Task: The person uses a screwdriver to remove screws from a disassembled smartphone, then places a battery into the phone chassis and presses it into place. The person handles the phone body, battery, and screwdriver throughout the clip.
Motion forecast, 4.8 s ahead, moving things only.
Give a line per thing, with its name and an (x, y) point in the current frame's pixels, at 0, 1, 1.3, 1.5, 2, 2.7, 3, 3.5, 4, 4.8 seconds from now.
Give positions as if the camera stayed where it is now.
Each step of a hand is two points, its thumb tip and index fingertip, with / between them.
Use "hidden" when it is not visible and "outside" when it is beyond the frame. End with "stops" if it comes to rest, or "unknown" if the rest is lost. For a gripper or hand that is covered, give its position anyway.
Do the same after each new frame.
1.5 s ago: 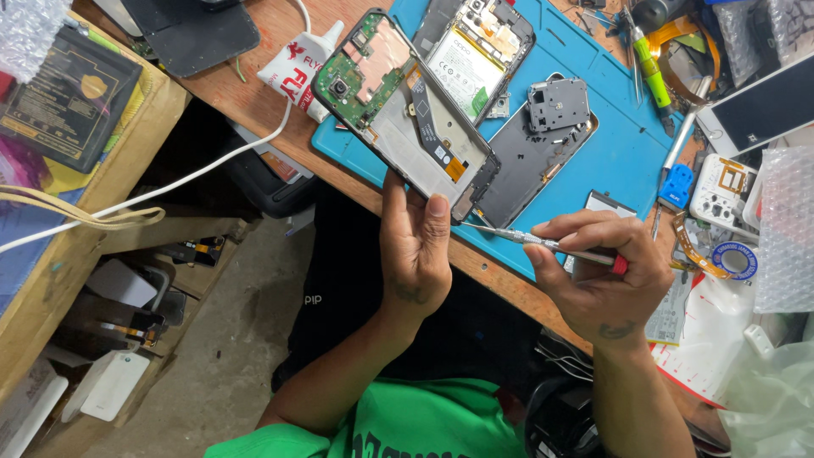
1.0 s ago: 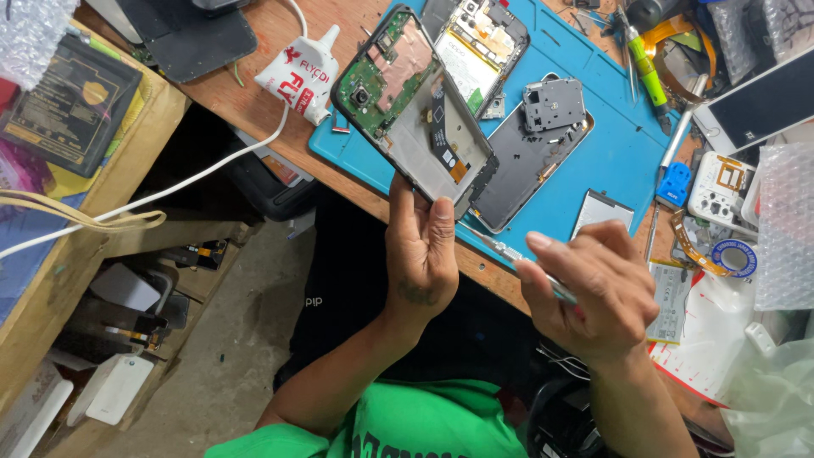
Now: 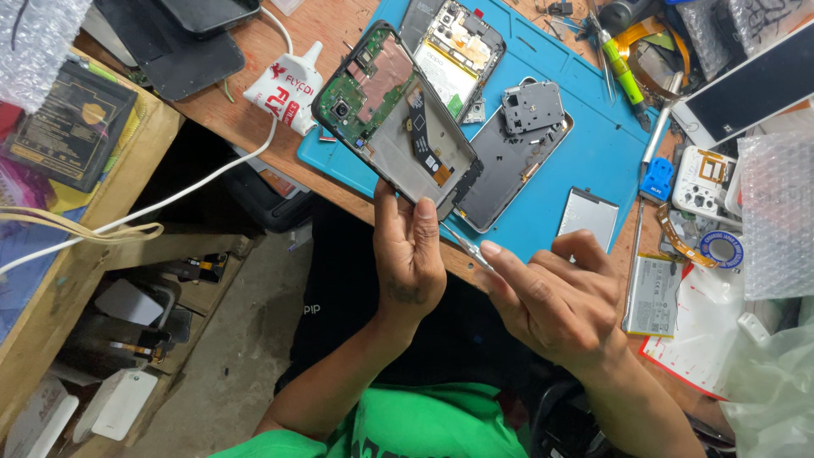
open smartphone chassis with green circuit board: (397, 122) (381, 121) (369, 122) (370, 124) (374, 121) (378, 123) (400, 124) (378, 128) (376, 125) (383, 124)
silver screwdriver with red cap: (483, 258) (543, 228) (550, 194) (539, 192) (555, 199) (565, 201) (564, 211) (548, 212) (552, 206) (559, 195)
black flex cable with orange ends: (417, 131) (403, 131) (390, 129) (389, 131) (394, 130) (398, 132) (419, 135) (394, 134) (393, 133) (401, 132)
left hand: (427, 204)/(408, 157) (414, 204)/(388, 154) (406, 203)/(377, 158) (406, 204)/(377, 157) (410, 204)/(383, 156) (413, 204)/(386, 152) (421, 203)/(405, 153) (412, 202)/(384, 156) (413, 202)/(385, 158) (419, 203)/(390, 153)
right hand: (479, 265)/(490, 238) (529, 227)/(573, 216) (535, 189)/(569, 188) (524, 187)/(554, 181) (542, 194)/(572, 195) (557, 199)/(588, 205) (559, 211)/(592, 212) (538, 208)/(557, 208) (531, 230)/(500, 191) (546, 200)/(544, 174)

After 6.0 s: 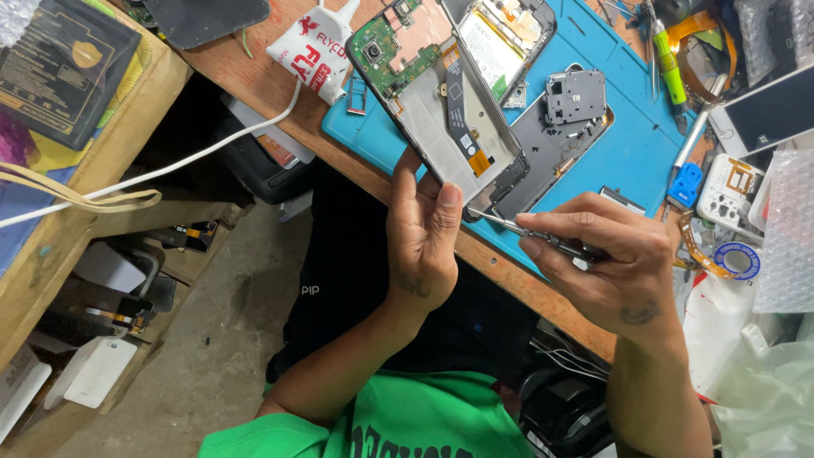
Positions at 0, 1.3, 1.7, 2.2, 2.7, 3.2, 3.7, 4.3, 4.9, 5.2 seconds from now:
open smartphone chassis with green circuit board: (435, 95) (451, 90) (456, 97) (450, 94) (446, 94) (447, 93) (449, 90) (451, 96) (462, 109) (532, 177)
silver screwdriver with red cap: (534, 234) (527, 241) (537, 258) (539, 266) (532, 258) (525, 247) (532, 251) (524, 256) (704, 311) (672, 281)
black flex cable with orange ends: (457, 112) (474, 115) (475, 119) (473, 113) (469, 111) (469, 113) (471, 109) (471, 111) (477, 123) (539, 188)
left hand: (451, 190)/(435, 135) (458, 193)/(444, 133) (459, 193)/(450, 135) (457, 192)/(449, 136) (449, 187)/(443, 132) (447, 186)/(448, 132) (448, 187)/(446, 134) (451, 188)/(440, 131) (455, 197)/(444, 139) (491, 234)/(504, 184)
right hand: (525, 242)/(529, 215) (528, 254)/(520, 219) (522, 266)/(550, 245) (524, 259)/(541, 209) (515, 273)/(539, 204) (520, 230)/(534, 188) (517, 258)/(542, 214) (506, 254)/(531, 235) (694, 286)/(708, 292) (669, 290)/(682, 293)

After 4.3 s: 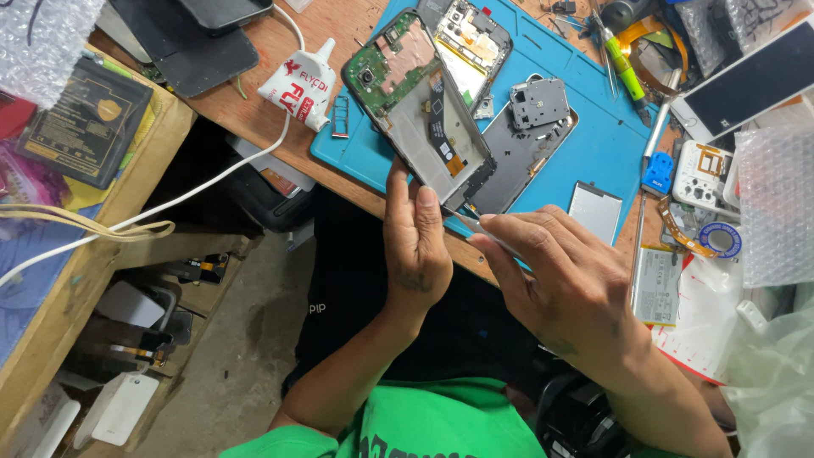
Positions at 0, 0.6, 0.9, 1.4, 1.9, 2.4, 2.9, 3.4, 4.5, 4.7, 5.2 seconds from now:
open smartphone chassis with green circuit board: (418, 112) (430, 122) (498, 173) (551, 259) (536, 277) (532, 272) (538, 286) (544, 288) (540, 274) stops
silver screwdriver with red cap: (490, 238) (688, 282) (661, 260) (644, 231) stops
black flex cable with orange ends: (438, 123) (446, 133) (506, 182) (561, 267) (542, 281) (601, 300) (553, 299) (554, 299) (556, 284) stops
left hand: (427, 191)/(415, 143) (433, 199)/(419, 150) (467, 227)/(476, 183) (517, 281)/(536, 250) (532, 266)/(539, 232) (524, 270)/(532, 224) (535, 311)/(541, 249) (538, 313)/(546, 248) (545, 294)/(549, 265) (550, 291)/(556, 267) (544, 296)/(551, 277)
right hand: (476, 239)/(492, 218) (668, 260)/(681, 263) (650, 267)/(662, 269) (568, 290)/(613, 227) (561, 261)/(583, 230) (604, 298)/(618, 289) (577, 265)/(592, 258) (572, 262)/(590, 255) (572, 279)/(597, 239) (567, 281)/(596, 250) (565, 285)/(593, 254)

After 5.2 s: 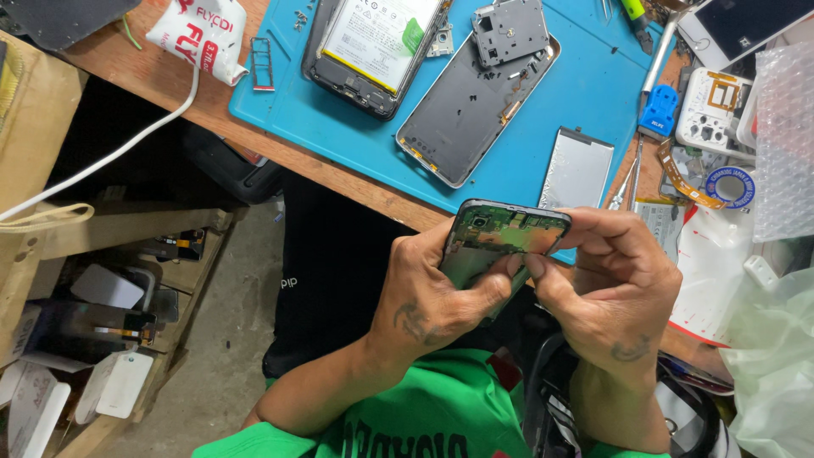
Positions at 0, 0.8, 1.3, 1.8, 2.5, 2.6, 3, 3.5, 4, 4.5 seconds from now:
black flex cable with orange ends: (519, 266) (517, 262) (515, 257) (508, 258) (500, 245) (498, 246) (496, 246) stops
left hand: (502, 276)/(512, 252) (499, 273)/(508, 249) (504, 259)/(508, 228) (492, 301)/(483, 207) (491, 260)/(477, 233) (492, 261)/(479, 232) (487, 262)/(476, 234) (487, 264)/(478, 236) (485, 263)/(477, 227) (489, 256)/(482, 230)
right hand: (532, 259)/(564, 221) (532, 259)/(561, 214) (542, 241)/(559, 195) (557, 210)/(577, 158) (518, 248)/(562, 155) (513, 244)/(560, 153) (512, 236)/(555, 153) (511, 236)/(537, 162) (510, 237)/(525, 195) (506, 240)/(522, 211)

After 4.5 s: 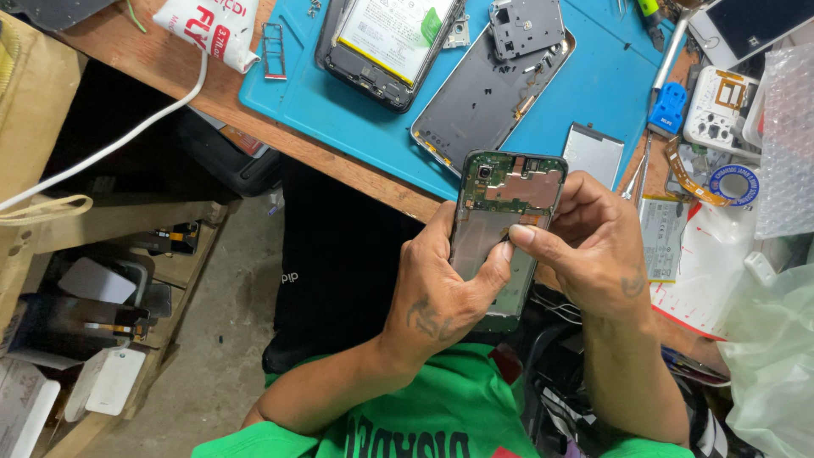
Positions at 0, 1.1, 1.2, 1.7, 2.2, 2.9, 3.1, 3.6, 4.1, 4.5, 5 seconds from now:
left hand: (506, 248)/(498, 223) (505, 267)/(494, 218) (505, 262)/(494, 217) (501, 259)/(489, 229) (501, 258)/(494, 224) (494, 253)/(490, 223) (493, 257)/(493, 223) (492, 255)/(490, 222) (495, 270)/(495, 238) (498, 272)/(497, 236) (508, 254)/(505, 243)
right hand: (521, 234)/(536, 205) (519, 242)/(525, 190) (515, 248)/(521, 190) (519, 237)/(527, 205) (524, 231)/(535, 211) (517, 224)/(536, 203) (521, 226)/(536, 211) (519, 236)/(526, 220) (524, 242)/(561, 219) (532, 242)/(550, 201) (534, 249)/(548, 224)

